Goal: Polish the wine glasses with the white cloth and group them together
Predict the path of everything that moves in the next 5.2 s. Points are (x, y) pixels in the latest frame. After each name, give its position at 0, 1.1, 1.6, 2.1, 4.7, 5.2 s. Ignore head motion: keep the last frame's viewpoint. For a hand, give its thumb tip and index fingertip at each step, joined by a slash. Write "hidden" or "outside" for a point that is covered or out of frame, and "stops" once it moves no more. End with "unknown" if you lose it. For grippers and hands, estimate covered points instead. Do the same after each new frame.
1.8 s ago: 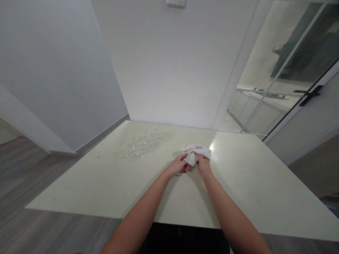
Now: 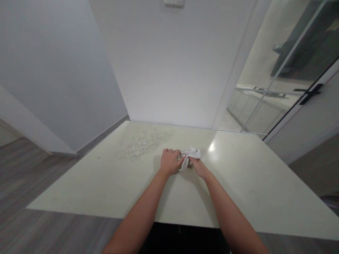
left hand: (184, 157)/(180, 156) (185, 157)/(180, 157) (183, 156)/(179, 156) (226, 228)/(236, 209) unknown
right hand: (188, 156)/(185, 154) (189, 154)/(186, 153) (189, 153)/(187, 154) (197, 150)/(195, 149) stops

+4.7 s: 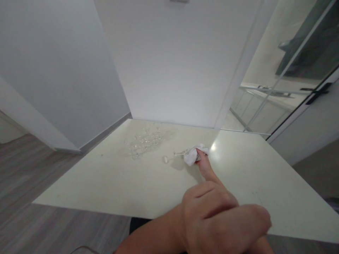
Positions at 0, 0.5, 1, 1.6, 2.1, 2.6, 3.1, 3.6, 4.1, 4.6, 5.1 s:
white cloth: (193, 155) (193, 155) (199, 152) (194, 155) (194, 155) (197, 148) (195, 155) (184, 175) (185, 168) stops
clear wine glass: (183, 153) (183, 153) (184, 154) (185, 155) (185, 156) (184, 147) (191, 150) (185, 156) stops
right hand: (197, 150)/(196, 149) (197, 150)/(196, 148) (199, 149)/(195, 148) (196, 150)/(193, 149) (196, 150)/(193, 149) (203, 148)/(196, 145) (190, 155)/(189, 151) (183, 166)/(180, 162) (183, 162)/(181, 157) stops

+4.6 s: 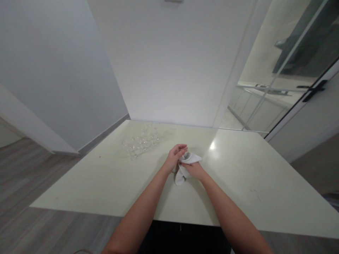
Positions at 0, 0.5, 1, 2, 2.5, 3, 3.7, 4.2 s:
white cloth: (185, 168) (185, 168) (185, 170) (191, 157) (186, 158) (190, 159) (187, 161) (190, 161)
clear wine glass: (184, 156) (183, 155) (184, 154) (177, 148) (177, 148) (185, 150) (182, 148) (186, 151)
left hand: (185, 150)/(186, 147) (186, 151)/(184, 146) (185, 149)/(184, 145) (177, 144)/(174, 140) (178, 146)/(174, 138) (190, 156)/(184, 141) (185, 152)/(178, 140) (191, 158)/(185, 142)
right hand: (181, 163)/(179, 157) (180, 164)/(179, 158) (182, 161)/(181, 157) (190, 153)/(187, 152) (190, 152)/(187, 151) (190, 154)/(189, 150) (189, 153)/(186, 152) (189, 155)/(186, 153)

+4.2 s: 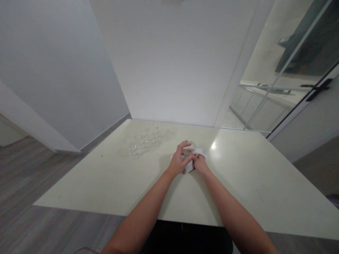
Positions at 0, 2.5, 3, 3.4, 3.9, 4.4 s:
white cloth: (192, 161) hidden hidden hidden (181, 158) (181, 158)
clear wine glass: (188, 150) (228, 142) stops
left hand: (193, 158)/(187, 142) (239, 141)/(227, 136) stops

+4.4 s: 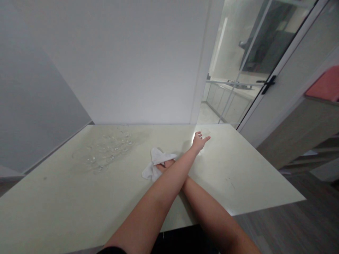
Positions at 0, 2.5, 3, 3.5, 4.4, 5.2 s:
white cloth: (156, 162) hidden (174, 159) (171, 161) (166, 164) (170, 161)
clear wine glass: (202, 139) (198, 145) stops
clear wine glass: (92, 161) (89, 161) (76, 160) (164, 159) (159, 170) (162, 171)
left hand: (211, 136)/(201, 132) (106, 151)/(75, 160) (93, 152)/(63, 160) (168, 164)/(163, 152) (163, 156)/(165, 163) (167, 161)/(169, 164)

